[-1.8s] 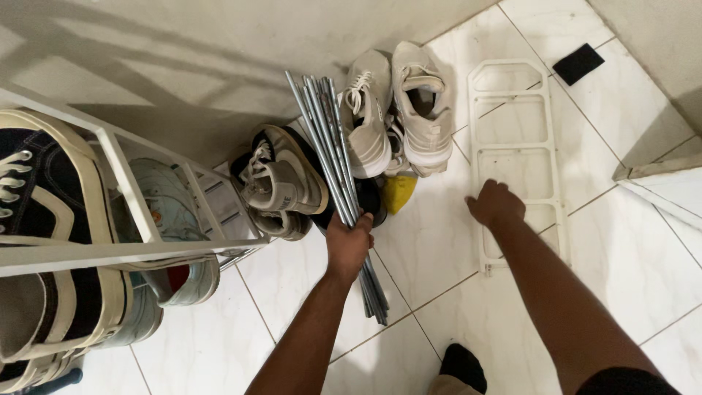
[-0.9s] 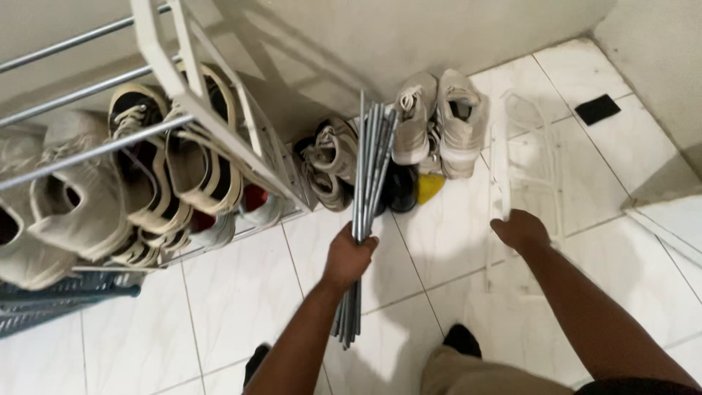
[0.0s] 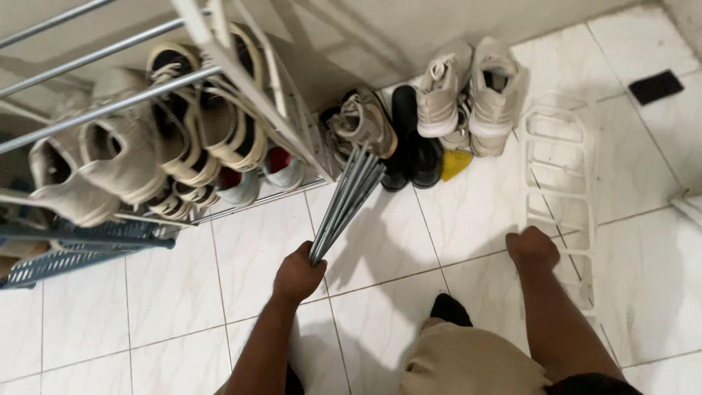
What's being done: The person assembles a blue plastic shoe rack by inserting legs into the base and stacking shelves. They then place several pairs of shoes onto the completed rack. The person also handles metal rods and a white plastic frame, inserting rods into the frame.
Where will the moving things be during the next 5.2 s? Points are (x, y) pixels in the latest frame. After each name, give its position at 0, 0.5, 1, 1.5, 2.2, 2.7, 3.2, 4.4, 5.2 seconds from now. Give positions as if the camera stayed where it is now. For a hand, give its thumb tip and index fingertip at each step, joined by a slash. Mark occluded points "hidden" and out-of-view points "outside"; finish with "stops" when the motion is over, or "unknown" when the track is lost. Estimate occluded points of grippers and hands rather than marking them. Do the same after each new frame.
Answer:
bundle of grey metal rods: (333, 225) (264, 277) (119, 357) (57, 391) (81, 381) (100, 376) (103, 377) (136, 374) (166, 356)
white plastic side frame: (557, 206) (598, 155) (447, 207) (346, 264) (292, 208) (295, 203) (286, 213) (308, 241) (308, 236)
white plastic side frame: (553, 211) (578, 148) (442, 195) (366, 222) (310, 179) (313, 177) (307, 189) (318, 210) (324, 213)
left hand: (322, 262)/(314, 253) (263, 293)/(264, 271) (126, 363)/(138, 334) outside/(66, 364) (83, 391)/(90, 363) (105, 384)/(117, 354) (108, 383)/(119, 352) (138, 385)/(148, 357) (164, 364)/(170, 349)
right hand: (511, 237)/(523, 244) (551, 250)/(568, 261) (558, 301)/(578, 272) (401, 272)/(404, 244) (323, 198)/(319, 177) (333, 195)/(327, 167) (325, 203)/(321, 186) (352, 241)/(352, 222) (324, 217)/(327, 200)

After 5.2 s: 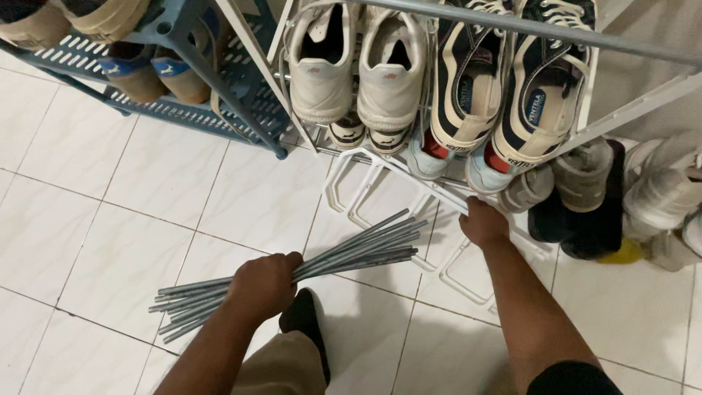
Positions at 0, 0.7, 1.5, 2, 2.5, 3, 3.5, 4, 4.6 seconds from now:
bundle of grey metal rods: (290, 275) (279, 279) (278, 279) (279, 281) (278, 281) (271, 281) (249, 291) (234, 287) (328, 272)
white plastic side frame: (430, 225) (443, 205) (463, 204) (462, 206) (455, 212) (454, 224) (445, 251) (461, 261) (511, 266)
white plastic side frame: (441, 208) (455, 192) (474, 192) (473, 193) (472, 195) (473, 207) stops
left hand: (288, 282)/(293, 270) (280, 284)/(291, 267) (284, 280)/(292, 265) (280, 281)/(293, 263) (278, 282)/(294, 266) (272, 283)/(289, 265) (255, 288)/(267, 275) (236, 287)/(252, 264) (330, 269)/(336, 264)
right hand: (461, 217)/(470, 203) (477, 213)/(485, 196) (498, 215)/(510, 205) (493, 217)/(508, 210) (483, 224)/(507, 195) (485, 240)/(518, 203) (480, 271)/(491, 249) (504, 286)/(516, 267) (591, 321)/(597, 309)

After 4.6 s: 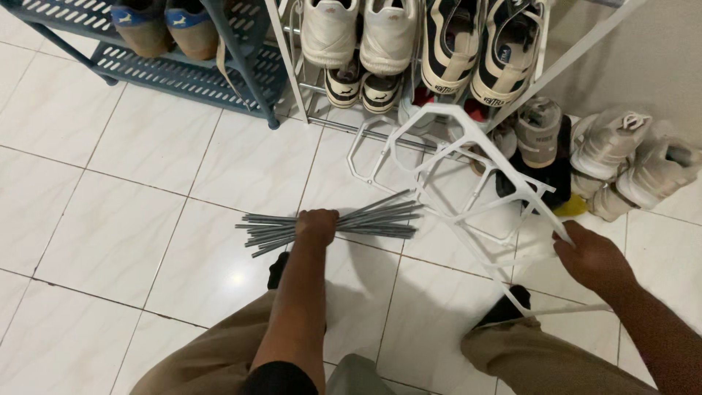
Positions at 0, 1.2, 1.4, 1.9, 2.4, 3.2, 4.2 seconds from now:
bundle of grey metal rods: (327, 225) (293, 239) (298, 226) stops
white plastic side frame: (488, 208) (362, 166) (349, 171) (362, 190) (370, 180) (312, 170) (175, 183)
left hand: (328, 225)/(332, 223) (294, 256)/(283, 225) (322, 230)/(297, 209) (279, 134)/(330, 168) (288, 155)/(338, 188) (192, 148)/(281, 176) outside/(132, 190)
right hand: (554, 243)/(558, 236) (431, 226)/(429, 216) (406, 236)/(406, 224) (405, 261)/(404, 249) (444, 218)/(459, 198) (476, 189)/(494, 168) (349, 235)/(348, 231)

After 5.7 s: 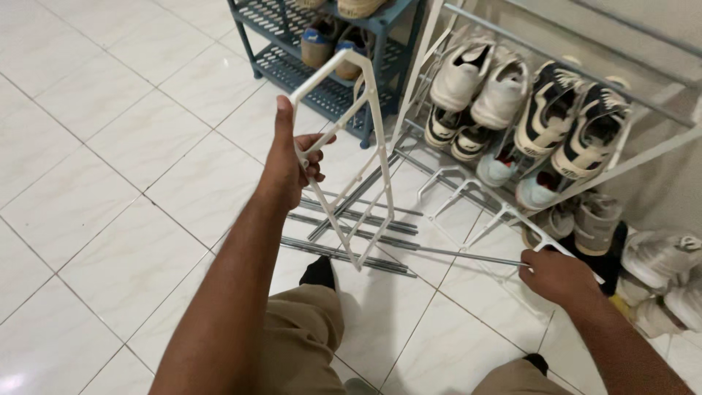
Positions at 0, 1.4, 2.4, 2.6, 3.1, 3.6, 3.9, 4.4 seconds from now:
white plastic side frame: (349, 165) (413, 230) (394, 247) (392, 250) (391, 254) (397, 260) stops
grey metal rod: (483, 258) (565, 244) (551, 255) (544, 252) (539, 257) (553, 257) (577, 273) (563, 263)
left hand: (278, 105)/(334, 144) (388, 151)/(406, 193) (421, 206)/(416, 180) (426, 199)/(423, 178) (428, 202)/(422, 195) (429, 206)/(425, 193) (431, 206)/(426, 195) (435, 211)/(427, 191)
right hand: (521, 271)/(526, 267) (622, 297)/(627, 296) (627, 307)/(639, 302) (622, 304)/(634, 301) (616, 304)/(617, 312) (620, 300)/(628, 287) (613, 302)/(635, 303) (611, 293)/(622, 306)

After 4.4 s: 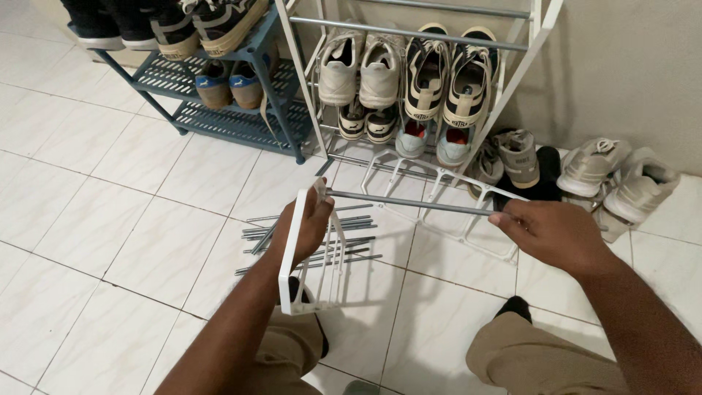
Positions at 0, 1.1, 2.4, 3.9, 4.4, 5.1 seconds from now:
white plastic side frame: (314, 255) (233, 253) (217, 247) (281, 240) stops
grey metal rod: (455, 208) (342, 130) (326, 131) (436, 143) (441, 157) (445, 178)
grey metal rod: hidden hidden (366, 227) (432, 219) stops
left hand: (328, 200)/(324, 184) (207, 183)/(224, 186) (198, 180)/(217, 185) (272, 158)/(290, 158) (277, 158)/(296, 157) (286, 160)/(295, 161)
right hand: (493, 221)/(512, 228) (399, 251)/(403, 242) (387, 231)/(390, 228) (506, 229)/(520, 240) (504, 230)/(518, 246) (500, 224)/(516, 237)

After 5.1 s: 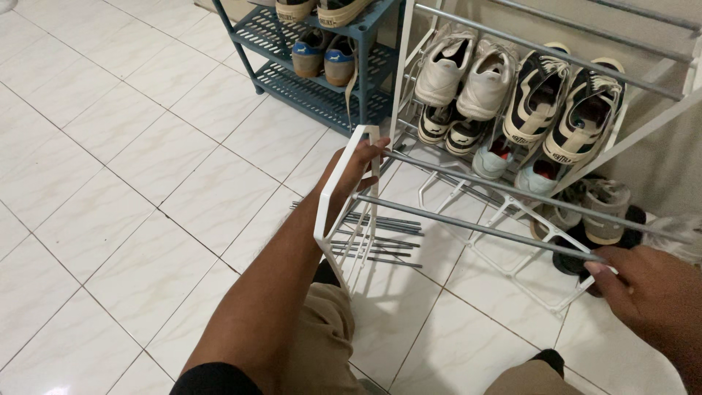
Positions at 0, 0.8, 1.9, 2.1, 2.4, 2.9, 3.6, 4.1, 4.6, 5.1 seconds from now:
white plastic side frame: (351, 214) (350, 215) (362, 221) (361, 222) (362, 226) (369, 225) (365, 227) (364, 215) stops
grey metal rod: (543, 200) (536, 201) (548, 194) (548, 203) (548, 214) (555, 189) (548, 213) (545, 184) (546, 194) (537, 211)
grey metal rod: (508, 236) (505, 244) (529, 247) (528, 249) (518, 260) (536, 249) (514, 255) (500, 249) (510, 252) (505, 267)
left hand: (384, 141)/(386, 144) (378, 144)/(384, 145) (390, 144)/(392, 150) (390, 148)/(397, 149) (393, 153)/(400, 160) (396, 148)/(399, 153) (398, 151)/(400, 167) (394, 137)/(392, 157) (400, 140)/(406, 148) (405, 143)/(408, 154)
right hand: (587, 262)/(599, 280) (570, 271)/(584, 285) (539, 262)/(570, 271) (537, 262)/(568, 273) (531, 270)/(556, 287) (538, 260)/(566, 264) (519, 265)/(546, 276) (543, 200)/(555, 177) (470, 181)/(480, 174) (452, 180)/(470, 188)

